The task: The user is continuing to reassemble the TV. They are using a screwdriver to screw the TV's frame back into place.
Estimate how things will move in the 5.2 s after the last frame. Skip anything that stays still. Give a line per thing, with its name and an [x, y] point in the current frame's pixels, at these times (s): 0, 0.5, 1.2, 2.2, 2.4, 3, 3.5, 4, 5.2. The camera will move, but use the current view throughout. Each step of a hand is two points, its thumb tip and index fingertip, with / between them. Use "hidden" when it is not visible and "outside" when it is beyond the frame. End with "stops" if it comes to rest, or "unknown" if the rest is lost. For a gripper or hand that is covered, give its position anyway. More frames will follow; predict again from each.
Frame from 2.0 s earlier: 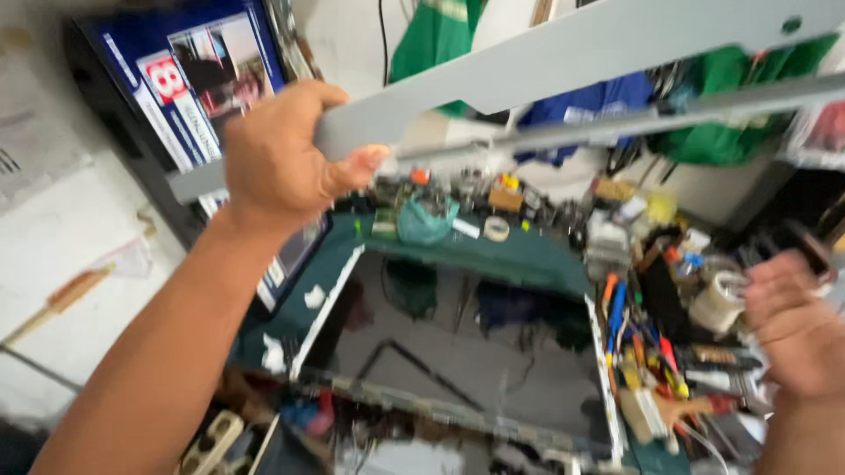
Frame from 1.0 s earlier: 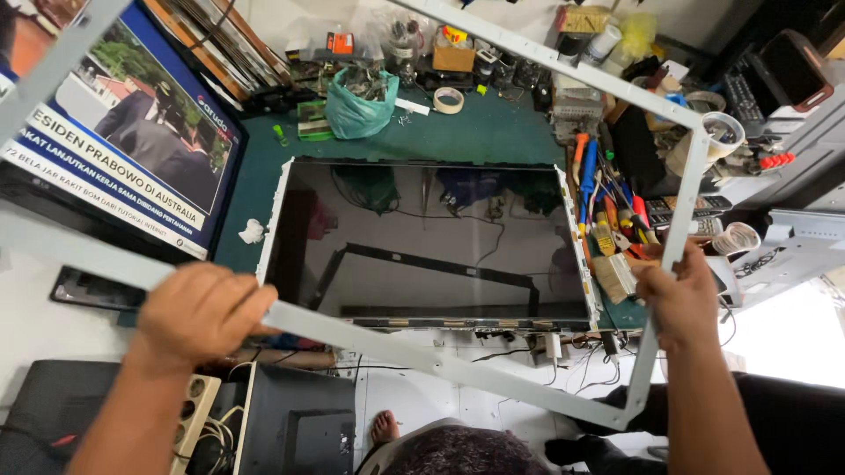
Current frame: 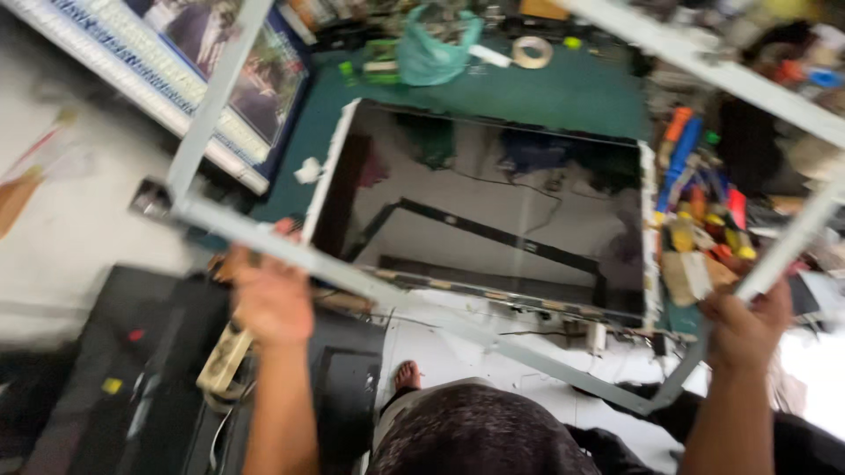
gray metal TV frame: [508, 172] [482, 200] [458, 240] [451, 242] [459, 258] [534, 250] [501, 224] [489, 214] [469, 214]
left hand: [244, 275]/[249, 252] [187, 269]/[221, 268] [247, 281]/[250, 298] [252, 295]/[258, 304] [259, 305]/[268, 321] [295, 294]/[288, 293] [301, 243]/[301, 245] [300, 238]/[299, 249] [294, 224]/[284, 232]
right hand: [711, 307]/[739, 278] [708, 319]/[743, 275] [689, 306]/[706, 292] [692, 330]/[697, 313] [701, 342]/[710, 326] [723, 330]/[737, 310] [693, 295]/[700, 286] [666, 281]/[672, 273] [651, 271]/[671, 256]

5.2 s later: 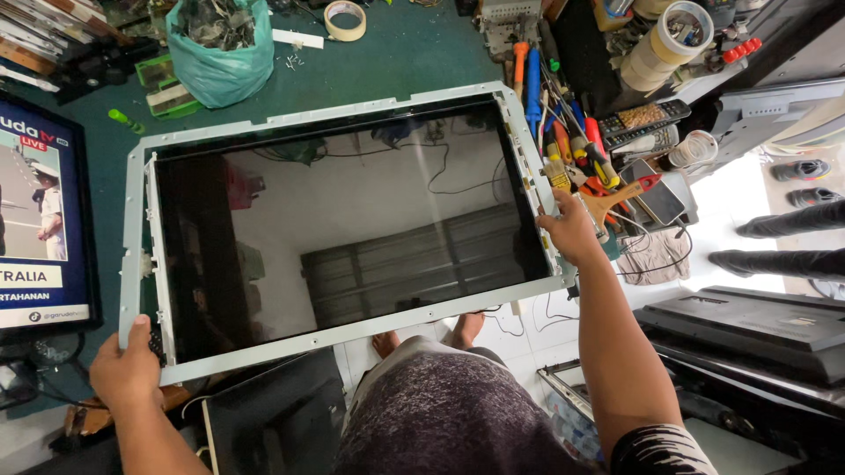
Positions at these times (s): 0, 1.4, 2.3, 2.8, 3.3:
gray metal TV frame: [346, 231] [365, 228] [347, 235] stops
left hand: [142, 322]/[137, 332] [168, 323]/[183, 345] [166, 327]/[152, 344] [166, 328]/[154, 349] [175, 326]/[161, 354]

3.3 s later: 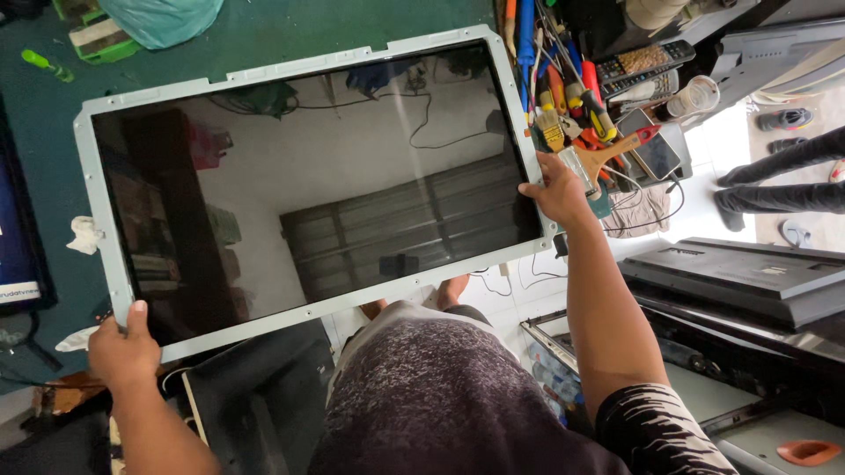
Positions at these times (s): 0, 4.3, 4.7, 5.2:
gray metal TV frame: [314, 193] [344, 182] [346, 184] [335, 187]
left hand: [139, 298]/[127, 327] [183, 339]/[174, 354] [207, 331]/[153, 368] [117, 225]/[111, 220]
right hand: [523, 193]/[538, 160] [589, 229]/[581, 231] [535, 225]/[549, 203] [533, 182]/[550, 170]

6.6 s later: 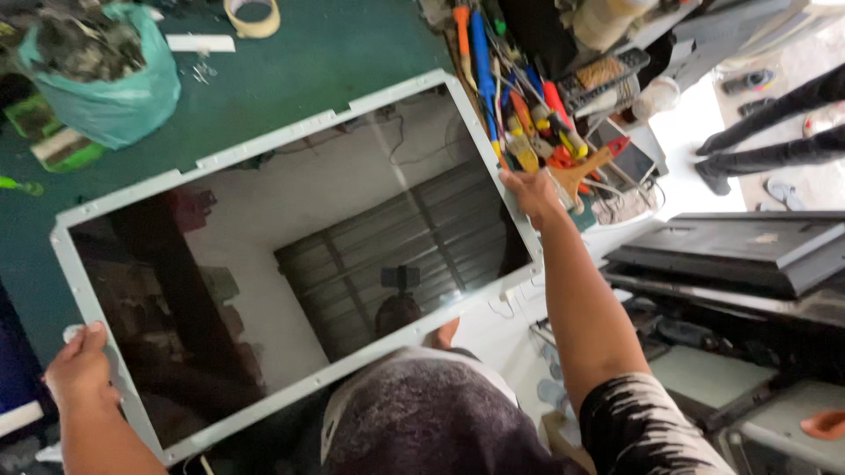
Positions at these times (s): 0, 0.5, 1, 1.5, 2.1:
gray metal TV frame: [301, 261] [309, 245] [315, 247] [313, 245] [322, 239]
left hand: [99, 326]/[90, 333] [122, 436]/[94, 459] [279, 402]/[276, 397] [278, 395]/[275, 404] [193, 424]/[202, 433]
right hand: [503, 180]/[507, 184] [544, 244]/[537, 240] [535, 258]/[527, 251] [523, 258]/[523, 248] [547, 267]/[546, 264]

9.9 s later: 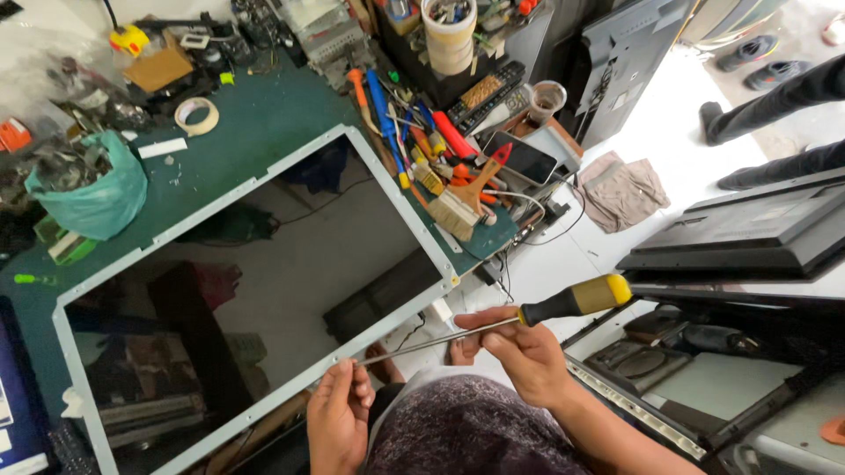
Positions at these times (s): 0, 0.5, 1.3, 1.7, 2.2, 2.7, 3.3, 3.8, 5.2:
yellow and black screwdriver: [518, 318] [582, 208] [469, 222] [462, 226] [463, 229] [448, 233] [449, 244] [454, 243] [462, 241]
small silver screws: [354, 380] [335, 394] hidden hidden hidden hidden hidden hidden hidden
left hand: [342, 369]/[357, 373] [337, 401]/[340, 375] [332, 421]/[336, 399] [327, 421]/[334, 397] [328, 423]/[333, 400] [325, 419]/[332, 396] [331, 407]/[335, 391] [329, 407]/[338, 395] [338, 410]/[340, 409]
right hand: [490, 344]/[474, 328] [540, 227]/[540, 225] [450, 257]/[455, 251] [446, 260]/[456, 256] [448, 263]/[461, 262] [434, 277]/[458, 265] [436, 278]/[445, 271] [436, 276]/[451, 274] [447, 276]/[453, 268]

